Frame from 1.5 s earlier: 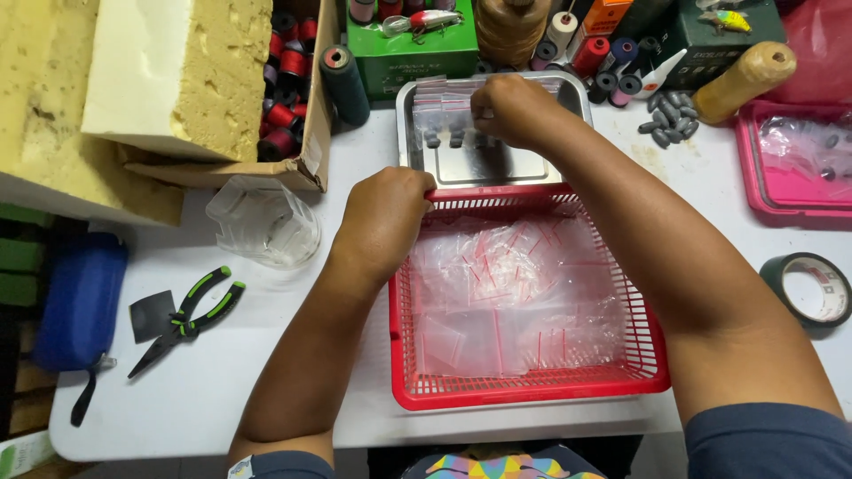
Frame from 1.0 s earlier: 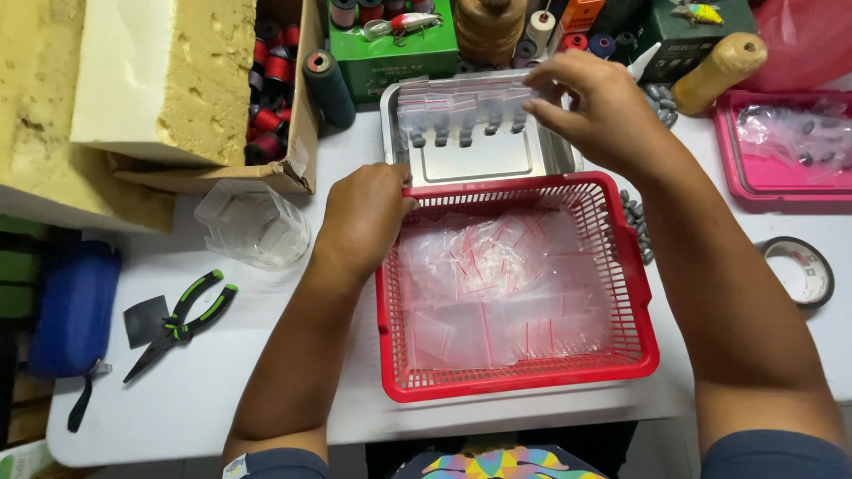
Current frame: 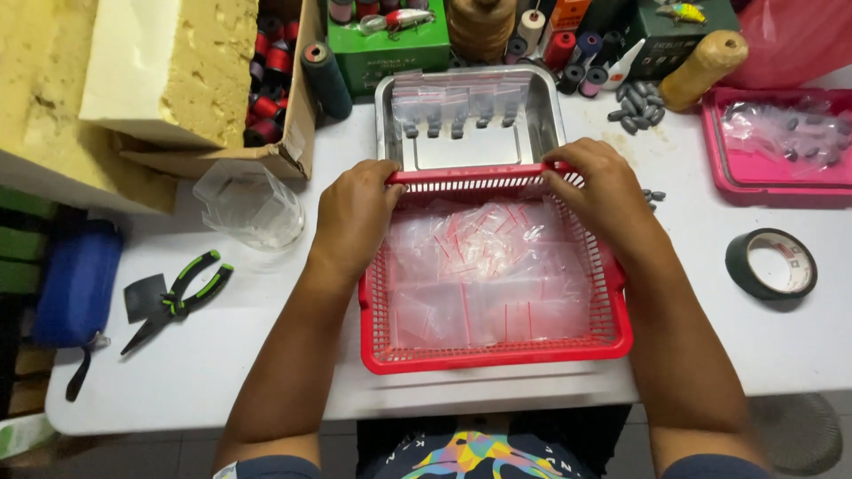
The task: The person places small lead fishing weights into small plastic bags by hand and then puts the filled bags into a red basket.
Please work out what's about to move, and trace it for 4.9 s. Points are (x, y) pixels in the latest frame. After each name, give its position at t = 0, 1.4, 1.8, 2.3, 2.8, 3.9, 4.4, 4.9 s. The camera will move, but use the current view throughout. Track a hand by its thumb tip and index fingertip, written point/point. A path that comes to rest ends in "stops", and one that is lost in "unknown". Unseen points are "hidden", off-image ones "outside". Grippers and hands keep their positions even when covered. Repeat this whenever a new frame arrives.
small clear zip bag: hidden hidden (412, 200) (466, 159) (479, 160) (500, 127) (502, 137) (498, 139)
left hand: (398, 186)/(397, 166) (415, 135)/(408, 102) (391, 139)/(381, 111) (453, 170)/(444, 170) (480, 164)/(475, 166) (492, 130)/(496, 126) (492, 126)/(493, 151) (494, 126)/(490, 134)
right hand: (549, 175)/(546, 161) (407, 239)/(410, 240) (421, 206)/(413, 203) (482, 154)/(461, 159) (492, 151)/(488, 147) (511, 136)/(509, 122) (517, 130)/(513, 156) (514, 129)/(507, 150)

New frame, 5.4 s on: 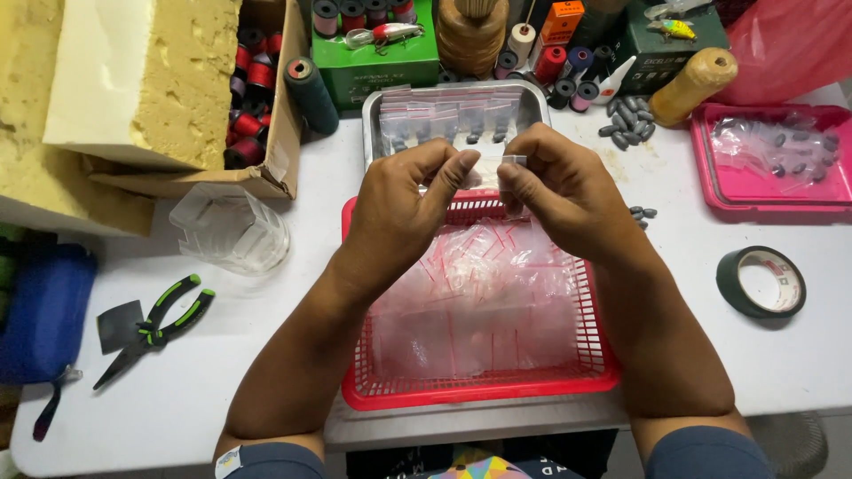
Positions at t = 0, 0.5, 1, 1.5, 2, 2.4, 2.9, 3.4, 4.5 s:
small clear zip bag: (493, 169) (510, 165) (508, 175) (505, 183) (509, 164) (505, 164) (505, 166) (492, 181) (461, 176)
left hand: (474, 151)/(468, 190) (488, 171)/(476, 172) (484, 166)/(476, 174) (484, 169)/(478, 178) (494, 184)/(479, 186) (493, 196)/(473, 204) (472, 154)/(471, 156) (478, 159)/(469, 176) (493, 201)/(479, 143)
right hand: (501, 171)/(496, 179) (554, 140)/(527, 164) (495, 193)/(487, 193) (524, 185)/(468, 199) (501, 182)/(472, 173) (511, 184)/(483, 158) (509, 187)/(476, 172) (494, 202)/(470, 205) (607, 162)/(564, 155)

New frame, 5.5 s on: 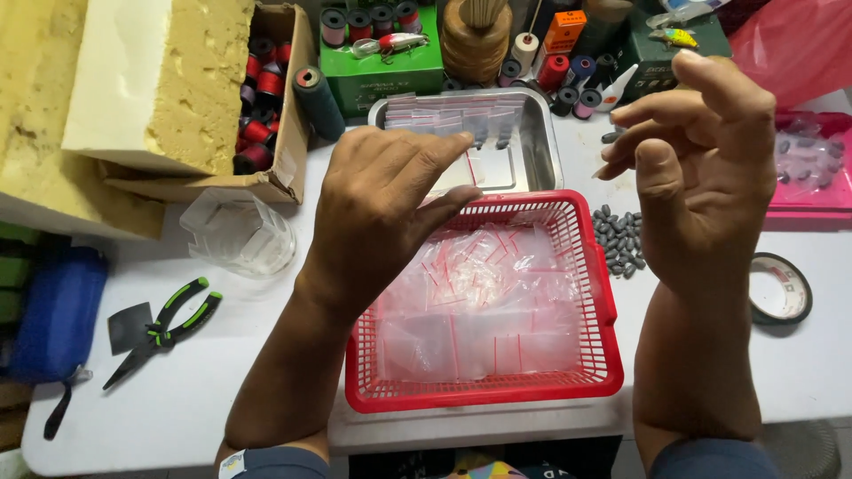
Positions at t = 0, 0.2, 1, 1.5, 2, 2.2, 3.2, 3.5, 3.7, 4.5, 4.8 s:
small clear zip bag: (449, 173) (452, 171) (452, 172) (480, 188) (498, 209) (526, 197) (508, 209) (504, 220) (472, 205) (456, 192) (462, 232)
left hand: (481, 188)/(466, 140) (483, 188)/(469, 142) (482, 186)/(470, 142) (507, 213)/(498, 165) (521, 237)/(510, 156) (482, 197)/(482, 166) (536, 251)/(516, 165) (529, 240)/(521, 195) (512, 229)/(488, 177) (494, 215)/(472, 162) (488, 253)/(481, 208)
right hand: (652, 142)/(684, 74) (743, 165)/(774, 78) (768, 152)/(773, 14) (537, 245)/(515, 192) (509, 235)/(480, 229) (537, 221)/(492, 201) (516, 232)/(486, 232) (529, 242)/(494, 257) (627, 203)/(566, 180) (729, 144)/(693, 144) (656, 174)/(643, 174)

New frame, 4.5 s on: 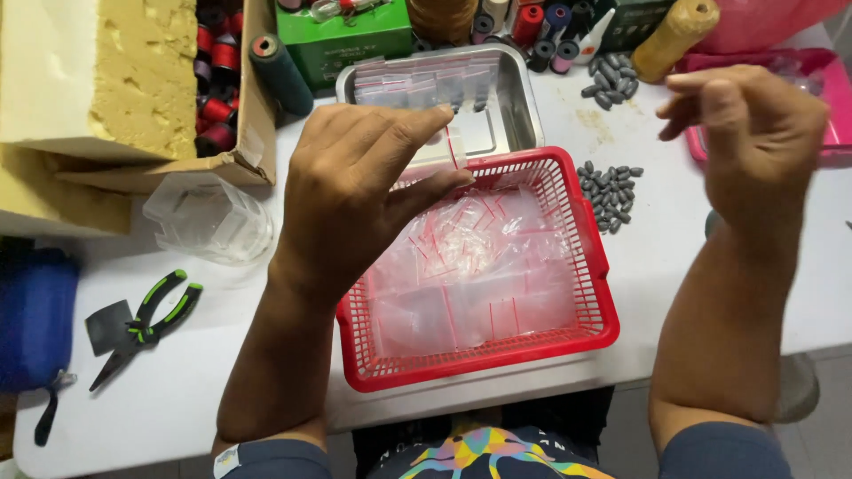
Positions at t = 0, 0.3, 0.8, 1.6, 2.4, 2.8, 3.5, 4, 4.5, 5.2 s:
small clear zip bag: (429, 150) (442, 198) (428, 197) (430, 205) (429, 205) (428, 206) (434, 137) (372, 92) (377, 108) (310, 99)
small gray lead weight: hidden hidden hidden hidden (627, 175) (626, 154) (628, 58) (683, 26) (690, 45) hidden
left hand: (471, 172)/(443, 116) (470, 217)/(460, 171) (449, 207)/(447, 177) (455, 220)/(444, 185) (456, 221)/(444, 187) (455, 220)/(443, 186) (469, 165)/(452, 108) (418, 109)/(390, 45) (416, 127)/(391, 71) (362, 118)/(315, 52)
right hand: (710, 80)/(674, 85) (638, 124)/(624, 126) (626, 156)/(618, 144) (615, 182)/(614, 184) (625, 178)/(629, 175) (625, 160)/(608, 146) (627, 68)/(625, 47) (678, 33)/(694, 10) (689, 47)/(705, 42) (603, 172)/(603, 159)

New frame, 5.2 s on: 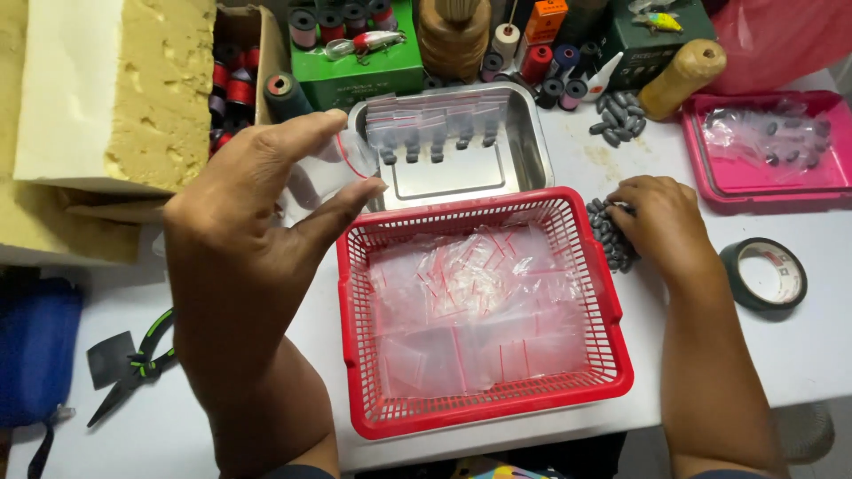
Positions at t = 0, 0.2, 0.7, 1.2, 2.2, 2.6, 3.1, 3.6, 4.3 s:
small clear zip bag: (330, 166) (274, 176) (295, 206) (310, 204) (441, 181) (466, 201) (514, 196) (500, 213) (529, 205)
left hand: (382, 183)/(337, 122) (337, 191)/(274, 130) (349, 215)/(295, 156) (364, 224)/(313, 158) (473, 203)/(457, 144) (498, 222)/(485, 164) (476, 207)/(468, 172) (478, 204)/(476, 217) (492, 238)/(492, 243)
right hand: (611, 208)/(611, 195) (602, 157)/(600, 145) (442, 163)/(435, 171) (437, 158)/(430, 165) (638, 134)/(617, 126) (528, 235)/(496, 194) (532, 219)/(483, 211) (520, 226)/(475, 234) (538, 230)/(492, 208)

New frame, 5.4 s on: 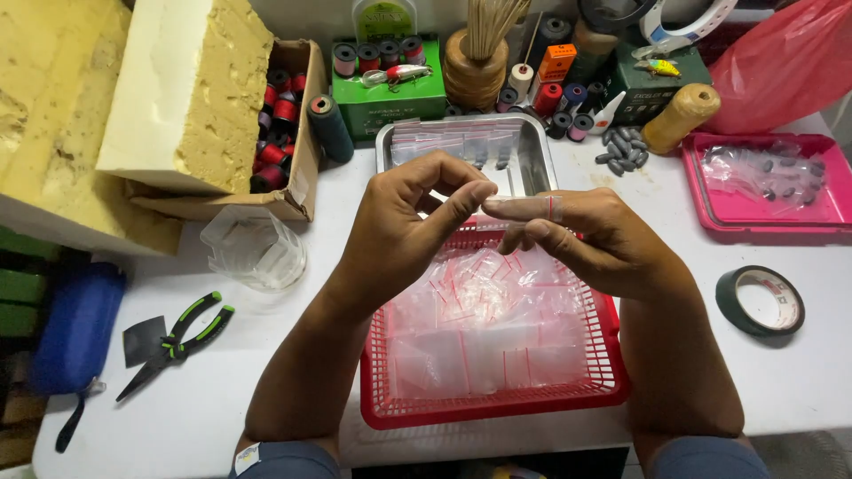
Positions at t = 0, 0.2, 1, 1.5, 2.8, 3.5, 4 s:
small clear zip bag: (520, 208) (515, 206) (529, 198) (528, 199) (530, 216) (517, 244) (458, 213)
left hand: (486, 191)/(486, 199) (475, 178)/(474, 194) (488, 201)/(490, 194) (481, 190)/(475, 198) (488, 201)/(493, 153) (544, 255)/(539, 211) (503, 233)/(490, 170)
right hand: (530, 233)/(489, 208) (527, 232)/(488, 207) (551, 220)/(496, 197) (535, 230)/(500, 207) (541, 244)/(501, 226) (521, 275)/(493, 269) (654, 237)/(600, 205)

